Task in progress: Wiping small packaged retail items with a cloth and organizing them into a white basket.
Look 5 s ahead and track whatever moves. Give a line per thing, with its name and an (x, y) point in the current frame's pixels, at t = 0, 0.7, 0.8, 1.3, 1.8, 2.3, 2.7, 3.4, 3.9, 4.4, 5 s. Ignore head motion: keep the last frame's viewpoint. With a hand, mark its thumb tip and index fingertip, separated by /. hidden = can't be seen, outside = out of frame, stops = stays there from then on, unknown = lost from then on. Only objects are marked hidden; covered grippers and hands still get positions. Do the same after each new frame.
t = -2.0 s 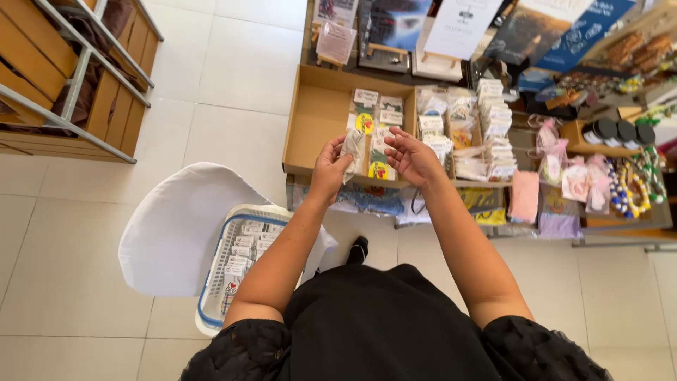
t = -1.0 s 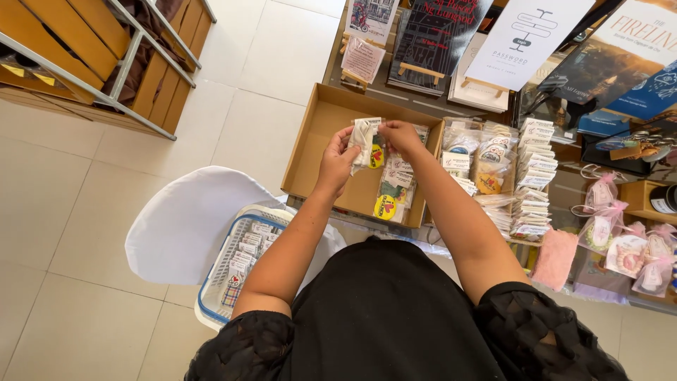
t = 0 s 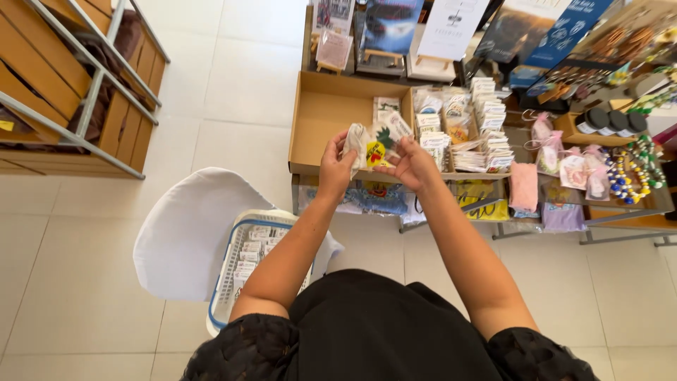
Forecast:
off-white wiping cloth: (354, 145) (342, 235) (339, 250) (294, 269) (271, 258) (274, 248) (274, 247) (298, 278) (356, 242) (374, 173) (375, 129)
yellow pineapple souvenir packet: (384, 142) (373, 221) (368, 235) (330, 250) (291, 253) (288, 238) (288, 242) stops
left hand: (355, 152)/(349, 131) (342, 240)/(334, 221) (339, 255)/(331, 235) (294, 277)/(285, 258) (270, 265)/(266, 251) (275, 250)/(271, 240) (271, 253)/(271, 241) (296, 287)/(295, 264) (355, 246)/(350, 226) (375, 176)/(364, 156) (378, 134)/(367, 114)
right hand: (406, 135)/(403, 138) (393, 210)/(391, 213) (387, 222)/(384, 226) (331, 257)/(340, 243) (295, 260)/(300, 252) (289, 245)/(296, 239) (291, 255)/(295, 247) (346, 295)/(344, 283) (403, 261)/(401, 248) (418, 203)/(415, 192) (411, 142)/(408, 132)

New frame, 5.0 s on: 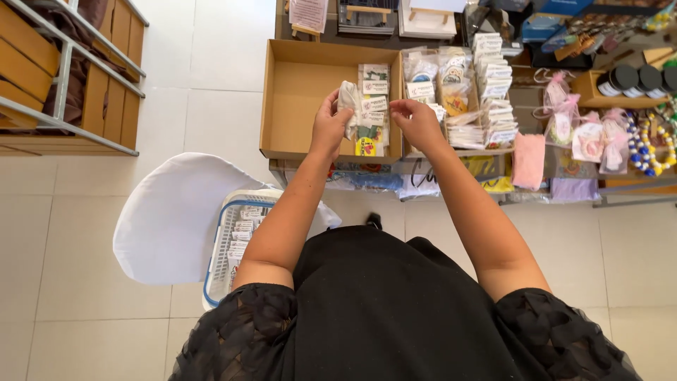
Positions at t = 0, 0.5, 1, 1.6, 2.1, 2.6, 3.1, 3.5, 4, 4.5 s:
off-white wiping cloth: (349, 105) (357, 86) (356, 90) (343, 100) (349, 108) (363, 115) (369, 180) (335, 230) (258, 257) (243, 263)
stack of yellow pineapple souvenir packets: (369, 135) (369, 135) (379, 125) (373, 125) (381, 123) (413, 108) (401, 162) (374, 204) (312, 230) (282, 256)
left hand: (352, 112)/(341, 87) (360, 95)/(347, 72) (357, 96)/(346, 73) (343, 107)/(336, 85) (348, 113)/(344, 90) (362, 121)/(354, 98) (367, 181)/(361, 163) (333, 230)/(325, 213) (255, 260)/(249, 244) (243, 269)/(240, 255)
right hand: (393, 118)/(390, 107) (380, 125)/(387, 112) (384, 113)/(388, 102) (377, 113)/(382, 97) (392, 112)/(397, 108) (433, 106)/(444, 89) (424, 161)/(419, 153) (388, 207)/(384, 206) (309, 241)/(313, 230) (273, 259)/(279, 254)

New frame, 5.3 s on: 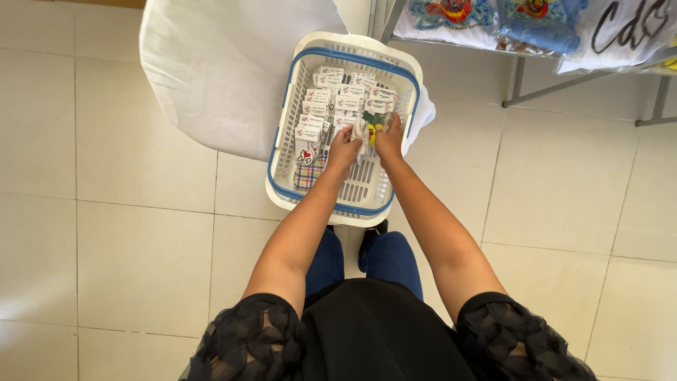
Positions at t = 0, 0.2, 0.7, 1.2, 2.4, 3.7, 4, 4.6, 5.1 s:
off-white wiping cloth: (359, 133) (356, 144) (462, 187) outside outside outside outside outside outside
left hand: (363, 140)/(355, 126) (358, 149)/(350, 133) (462, 194)/(457, 158) outside outside outside outside outside outside
right hand: (379, 128)/(395, 113) (376, 137)/(391, 120) (447, 192)/(449, 172) (631, 192)/(630, 168) outside outside outside outside outside

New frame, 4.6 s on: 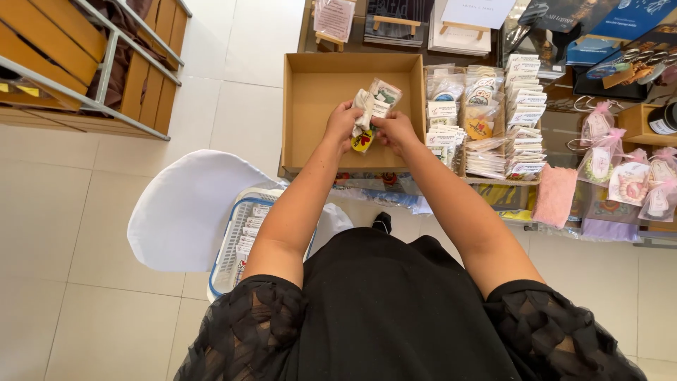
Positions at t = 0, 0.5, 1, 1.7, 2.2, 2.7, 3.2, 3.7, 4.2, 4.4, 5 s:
off-white wiping cloth: (363, 109) (353, 125) (346, 163) (290, 267) (263, 275) (270, 269) (278, 266) (260, 296) (285, 378) (300, 367) (333, 218)
bunch of yellow pineapple souvenir packets: (374, 113) (396, 123) (400, 161) (339, 272) (299, 275) (283, 272) (287, 267) (269, 290) hidden hidden hidden
left hand: (361, 110)/(357, 100) (350, 129)/(344, 108) (341, 170)/(340, 146) (287, 272)/(282, 253) (258, 281)/(257, 263) (268, 272)/(268, 259) (277, 265)/(277, 255) (255, 297)/(259, 281) (277, 371)/(285, 358) (291, 362)/(298, 345) (322, 215)/(331, 195)
right hand: (372, 119)/(384, 117) (393, 132)/(403, 128) (402, 172)/(403, 159) (342, 276)/(346, 262) (299, 277)/(306, 266) (285, 274)/(294, 266) (290, 269)/(298, 261) (294, 330)/(302, 312) (353, 374)/(354, 356) (372, 371)/(374, 355) (401, 248)/(400, 233)

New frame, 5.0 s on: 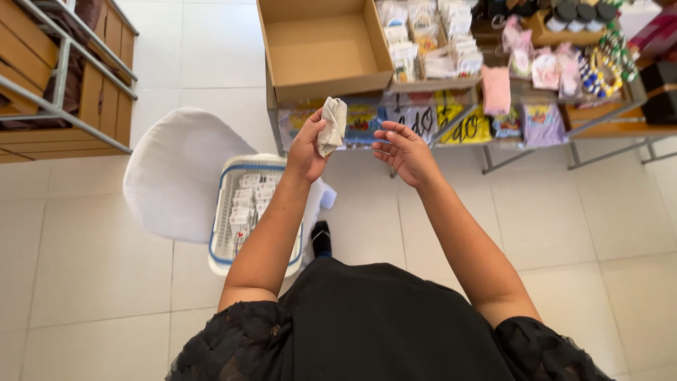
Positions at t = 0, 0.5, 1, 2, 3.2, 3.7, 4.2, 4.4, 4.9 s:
off-white wiping cloth: (331, 125) (335, 64) (343, 46) (332, 33) (376, 26) (373, 62) (373, 76) (362, 90) (348, 96)
left hand: (322, 120)/(325, 108) (333, 70)/(331, 51) (341, 56)/(341, 39) (329, 47)/(335, 36) (373, 36)/(371, 16) (367, 69)/(372, 58) (363, 74)/(378, 75) (349, 84)/(363, 91) (335, 89)/(351, 97)
right hand: (390, 134)/(386, 125) (402, 65)/(399, 57) (384, 30)/(384, 25) (380, 29)/(381, 33) (386, 31)/(386, 35) (386, 32)/(386, 34) (386, 29)/(387, 32) (387, 26)/(385, 24) (367, 48)/(362, 33)

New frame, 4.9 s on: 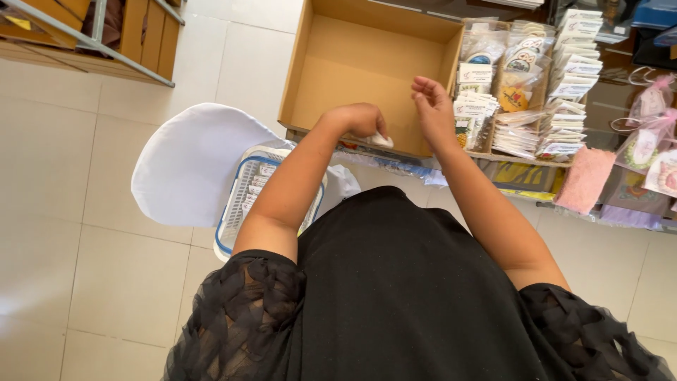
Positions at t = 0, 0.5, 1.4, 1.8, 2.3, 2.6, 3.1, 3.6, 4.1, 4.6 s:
off-white wiping cloth: (381, 140) (332, 123) (319, 67) (306, 12) (380, 27) (365, 35) (429, 57) (399, 56) (372, 81) (348, 87)
left hand: (368, 129)/(385, 140) (313, 114)/(332, 121) (307, 73)/(320, 61) (302, 30)/(304, 4) (372, 38)/(381, 19) (361, 49)/(368, 37) (413, 68)/(432, 63) (389, 71)/(402, 64) (358, 82)/(376, 73) (333, 92)/(351, 85)
right hand: (417, 96)/(416, 77) (408, 87)/(408, 72) (353, 101)/(348, 96) (451, 43)/(467, 35) (448, 51)/(468, 33) (451, 45)/(465, 31) (455, 42)/(465, 33) (451, 38)/(458, 21) (429, 41)/(427, 31) (391, 69)/(389, 59)

